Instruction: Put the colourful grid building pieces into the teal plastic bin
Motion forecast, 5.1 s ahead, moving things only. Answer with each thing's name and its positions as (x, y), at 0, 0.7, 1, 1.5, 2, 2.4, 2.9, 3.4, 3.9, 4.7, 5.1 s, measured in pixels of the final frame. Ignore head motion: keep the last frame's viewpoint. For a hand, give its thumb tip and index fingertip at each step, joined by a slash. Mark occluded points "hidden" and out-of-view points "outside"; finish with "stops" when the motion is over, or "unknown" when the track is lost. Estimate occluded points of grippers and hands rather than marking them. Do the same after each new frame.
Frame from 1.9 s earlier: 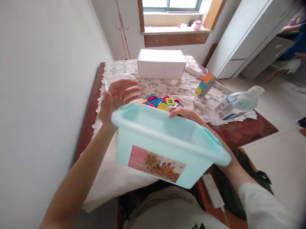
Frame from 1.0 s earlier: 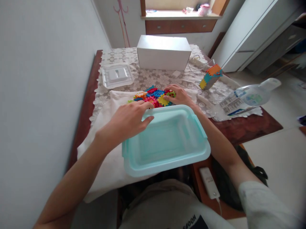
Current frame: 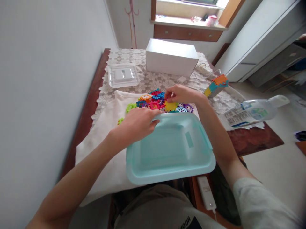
yellow and green grid pieces: (171, 105) (176, 144) (169, 151) (167, 147) (169, 149) (169, 153) stops
blue and red grid pieces: hidden hidden (166, 100) (165, 100) (178, 104) (164, 146) (164, 146) (164, 146) (160, 145) stops
grey and red grid pieces: hidden hidden hidden hidden hidden hidden (167, 100) (173, 96) (176, 140) (178, 147) (178, 147)
left hand: (157, 121)/(158, 118) (156, 121)/(150, 124) (156, 121)/(152, 123) (158, 121)/(153, 123) (157, 121)/(154, 121) (157, 121)/(155, 120) (157, 121)/(154, 121) stops
right hand: (168, 102)/(166, 101) (169, 100)/(167, 100) (163, 107)/(159, 101) (167, 97)/(163, 91) (178, 104)/(173, 90) (163, 109)/(156, 100) (167, 105)/(164, 103) (169, 92)/(171, 90) (168, 96)/(162, 94) (167, 106)/(165, 105) (166, 101)/(166, 101)

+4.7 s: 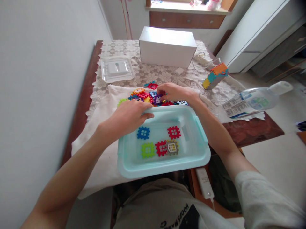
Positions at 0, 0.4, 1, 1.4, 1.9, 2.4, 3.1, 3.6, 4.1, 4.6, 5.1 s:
purple window and teal grid pieces: (158, 99) (158, 96) (163, 101) (162, 98) (168, 113) (162, 135) stops
blue grid pieces: hidden hidden hidden hidden (153, 98) (156, 99) (161, 87) (165, 94) (145, 140) stops
purple window and red grid pieces: hidden hidden hidden hidden hidden hidden hidden (150, 96) (154, 94) (157, 88) (157, 91)
right hand: (162, 100)/(160, 99) (160, 95)/(161, 94) (163, 101)/(165, 100) (163, 97)/(160, 93) (165, 104)/(163, 94) (156, 106)/(148, 95) (157, 91)/(158, 90) (169, 88)/(166, 87) (155, 101)/(149, 91) (157, 88)/(153, 87) (157, 93)/(151, 90)

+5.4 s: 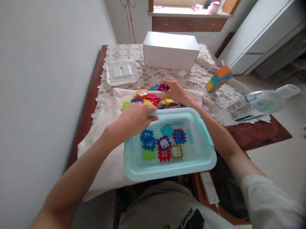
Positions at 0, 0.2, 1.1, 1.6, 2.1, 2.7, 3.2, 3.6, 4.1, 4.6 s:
purple window and red grid pieces: (164, 88) (173, 79) (154, 149) stops
red grid pieces: (154, 99) (154, 99) (154, 99) (156, 101) (157, 102) (170, 113) (161, 132) stops
red square grid pieces: hidden hidden hidden hidden hidden hidden (158, 103) (157, 102) (157, 101) (174, 106)
right hand: (163, 90)/(158, 88) (169, 83)/(167, 73) (160, 110)/(149, 100) unknown

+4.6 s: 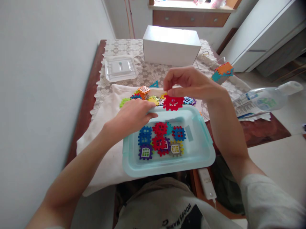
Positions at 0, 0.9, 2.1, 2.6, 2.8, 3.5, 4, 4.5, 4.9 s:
red square grid pieces: (173, 102) (176, 124) (175, 123) (176, 124) (176, 124) (175, 124) stops
grey window grid piece: hidden hidden (162, 102) (162, 100) (164, 101) (171, 126) (162, 131) stops
teal and orange grid pieces: hidden hidden hidden hidden hidden (198, 113) (202, 114) (204, 115) (204, 104)
left hand: (154, 115)/(148, 117) (154, 115)/(154, 112) (155, 116)/(147, 118) (155, 116)/(148, 117) (155, 116)/(148, 118) (154, 116)/(147, 117) (154, 116)/(149, 115) stops
right hand: (163, 95)/(164, 92) (150, 112)/(158, 113) (163, 110)/(165, 102) (166, 106)/(162, 103) (165, 103)/(164, 103) (190, 83)/(183, 77) (196, 122)/(193, 114) (194, 118)/(197, 111) (200, 103)/(201, 93)

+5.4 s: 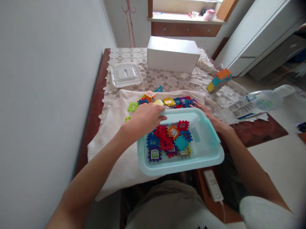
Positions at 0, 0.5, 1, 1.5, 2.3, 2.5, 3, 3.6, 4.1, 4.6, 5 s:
green, blue and red grid pieces: hidden hidden hidden (186, 105) (192, 102) (200, 98) (198, 113) (178, 130) (180, 132) stops
purple window grid piece: hidden hidden hidden hidden hidden (181, 103) (181, 103) (181, 103) (181, 105) (191, 94) (181, 130)
right hand: (193, 122)/(189, 107) (188, 114)/(181, 105) (189, 112)/(184, 106) (188, 111)/(183, 107) (200, 104)/(193, 100) (211, 99)/(201, 95) (206, 120)/(193, 101) (216, 101)/(192, 96) (183, 111)/(181, 103) (196, 99)/(195, 96) (215, 98)/(200, 109)

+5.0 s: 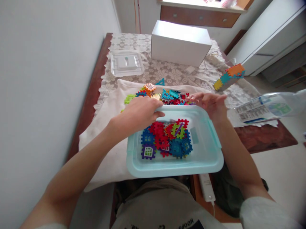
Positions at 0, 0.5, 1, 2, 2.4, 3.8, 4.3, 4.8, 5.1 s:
purple window grid piece: (179, 130) (184, 135) (184, 135) (187, 136) (187, 137) hidden hidden hidden hidden
light blue grid pieces: hidden (183, 102) (205, 99) (183, 133) (184, 133) (184, 134) stops
grey frame grid piece: hidden hidden (184, 100) (185, 100) (186, 99) (160, 131) (151, 134) stops
red window grid piece: hidden hidden hidden (187, 96) (187, 96) (187, 96) (190, 93) (178, 137) (179, 135)
right hand: (222, 97)/(203, 108) (181, 106)/(181, 103) (209, 97)/(206, 96) (183, 104)/(183, 104) (184, 105)/(183, 103) (192, 99)/(189, 94) (192, 95)/(195, 95) (203, 97)/(189, 100) (186, 105)/(184, 102)

